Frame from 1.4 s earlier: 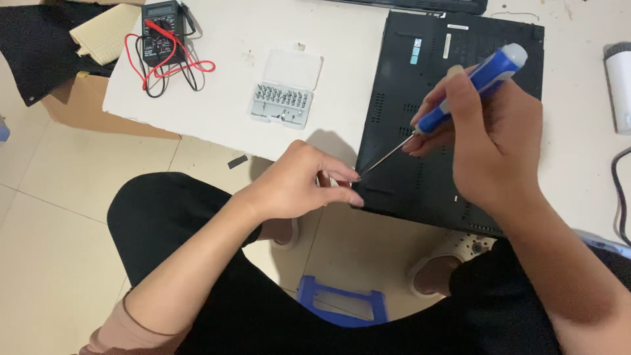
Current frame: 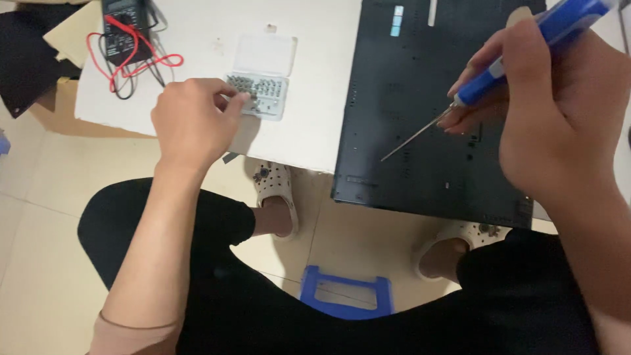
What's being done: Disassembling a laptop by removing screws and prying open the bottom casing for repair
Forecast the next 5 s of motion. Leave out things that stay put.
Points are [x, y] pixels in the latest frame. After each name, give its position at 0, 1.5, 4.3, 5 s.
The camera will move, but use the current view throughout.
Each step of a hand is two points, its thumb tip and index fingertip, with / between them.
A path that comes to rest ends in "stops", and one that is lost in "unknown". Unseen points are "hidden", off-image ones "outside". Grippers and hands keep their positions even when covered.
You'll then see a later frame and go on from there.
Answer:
black laptop: [442, 99] [459, 90] [500, 89] [512, 97]
blue and gray screwdriver: [503, 71] [560, 169] hidden [555, 157]
left hand: [248, 97]/[238, 97] [376, 203]/[394, 139] [441, 227]/[462, 118] [443, 231]/[469, 121]
right hand: [507, 27]/[474, 57] [564, 153]/[523, 152] unknown

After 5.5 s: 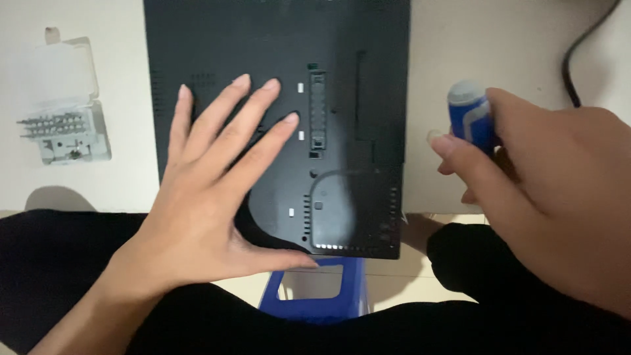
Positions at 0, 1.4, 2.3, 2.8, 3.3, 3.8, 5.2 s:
black laptop: [279, 99] [311, 62] [288, 69] [289, 66] [293, 90] [321, 65] [316, 77]
blue and gray screwdriver: [473, 126] [496, 51] outside outside outside outside [529, 98]
left hand: [320, 269]/[296, 119] [90, 86]/[106, 70] [161, 126]/[150, 85] [236, 243]/[186, 105] [169, 212]/[104, 73] [122, 143]/[112, 53] [129, 26]/outside
right hand: [434, 141]/[462, 163] [460, 40]/[475, 59] outside outside outside outside [491, 82]/[521, 106]

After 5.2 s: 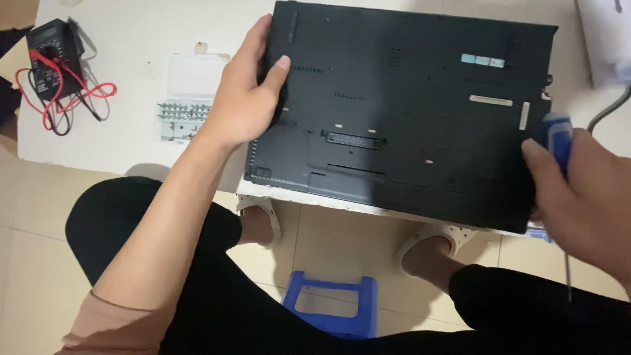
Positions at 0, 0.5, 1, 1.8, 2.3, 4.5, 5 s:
black laptop: [402, 116] [401, 116] [404, 110] [403, 114] [398, 113] [390, 117] [409, 119]
blue and gray screwdriver: [560, 158] [569, 166] [515, 124] [533, 91] [550, 120] hidden [450, 166]
left hand: [282, 60]/[270, 17] [294, 65]/[274, 23] [292, 63]/[268, 21] [278, 63]/[268, 21] [279, 63]/[274, 32] [270, 50]/[271, 36] [312, 80]/[338, 28]
right hand: [531, 142]/[552, 164] [543, 157]/[559, 176] [474, 128]/[479, 155] [496, 93]/[526, 106] [522, 115]/[553, 154] unknown

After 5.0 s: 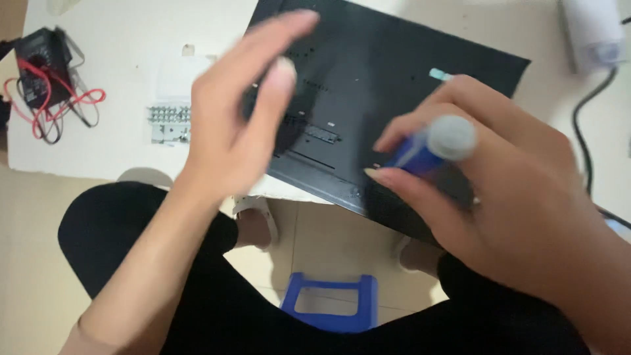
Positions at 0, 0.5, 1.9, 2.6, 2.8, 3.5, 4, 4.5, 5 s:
black laptop: [380, 108] [380, 108] [357, 113] [352, 123] [352, 122] [352, 119] [347, 150] stops
blue and gray screwdriver: [422, 153] [404, 162] [590, 235] [577, 247] [582, 236] [519, 258] [539, 244] stops
left hand: [280, 74]/[304, 23] [376, 151]/[433, 156] [387, 238]/[410, 168] [401, 237]/[408, 170] [402, 236]/[408, 170] [406, 254]/[409, 172] [535, 263]/outside outside outside
right hand: [379, 172]/[386, 145] [368, 187]/[388, 176] [577, 229]/[561, 227] [541, 227]/[590, 205] [557, 215]/[604, 200] [473, 265]/[492, 227] [500, 239]/[508, 232] [510, 242]/[525, 261] [501, 243]/[507, 255]

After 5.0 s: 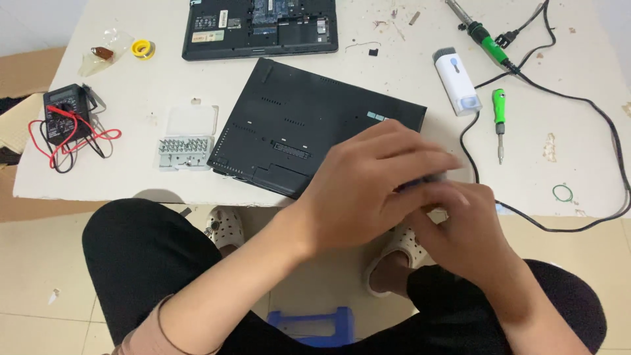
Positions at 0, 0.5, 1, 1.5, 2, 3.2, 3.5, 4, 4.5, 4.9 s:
blue and gray screwdriver: [422, 181] [436, 175] [439, 174] [442, 172] [449, 173] [447, 171] [454, 169] [461, 165] [428, 162] [395, 154]
left hand: [445, 184]/[459, 160] [424, 169]/[454, 158] [433, 184]/[470, 180] [413, 167]/[428, 140] [367, 232]/[368, 213] [380, 217]/[377, 206] [381, 216]/[376, 205] [383, 211]/[380, 206] [199, 145]/[201, 144] [186, 158]/[186, 151]
right hand: [418, 203]/[422, 209] [416, 198]/[419, 216] [412, 205]/[407, 212] [423, 184]/[430, 183] [431, 172]/[428, 179] [429, 170]/[426, 177] [438, 166]/[437, 169] [450, 158]/[447, 161] [424, 145]/[426, 146] [393, 138]/[396, 137]

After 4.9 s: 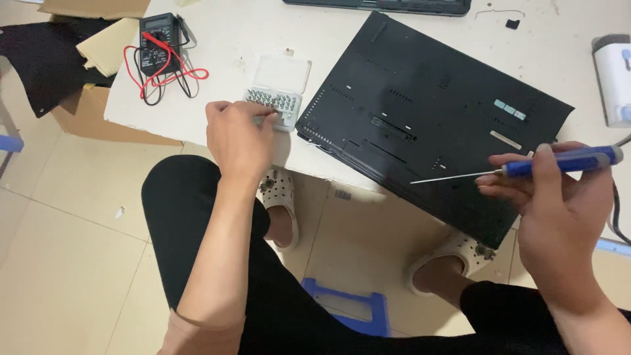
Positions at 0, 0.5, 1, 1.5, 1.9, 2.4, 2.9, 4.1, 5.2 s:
black laptop: [434, 126] [434, 126] [424, 129] [427, 128] [432, 133] [428, 133] [424, 140] [434, 130] [437, 136]
blue and gray screwdriver: [537, 167] [577, 110] [525, 94] [546, 100] [542, 124] [528, 156] [543, 203] [529, 163] [539, 155]
left hand: [270, 117]/[271, 109] [291, 111]/[276, 138] [339, 143]/[333, 189] [342, 117]/[335, 142] [352, 109]/[339, 123] [358, 93]/[363, 91] [352, 110]/[348, 92] [358, 100]/[365, 104] [357, 101]/[352, 122]
right hand: [543, 145]/[545, 145] [565, 101]/[559, 104] [510, 93]/[534, 109] [530, 96]/[558, 110] [526, 122]/[556, 136] [514, 149]/[542, 165] [541, 206]/[506, 203] [508, 153]/[526, 175] [527, 144]/[539, 180]

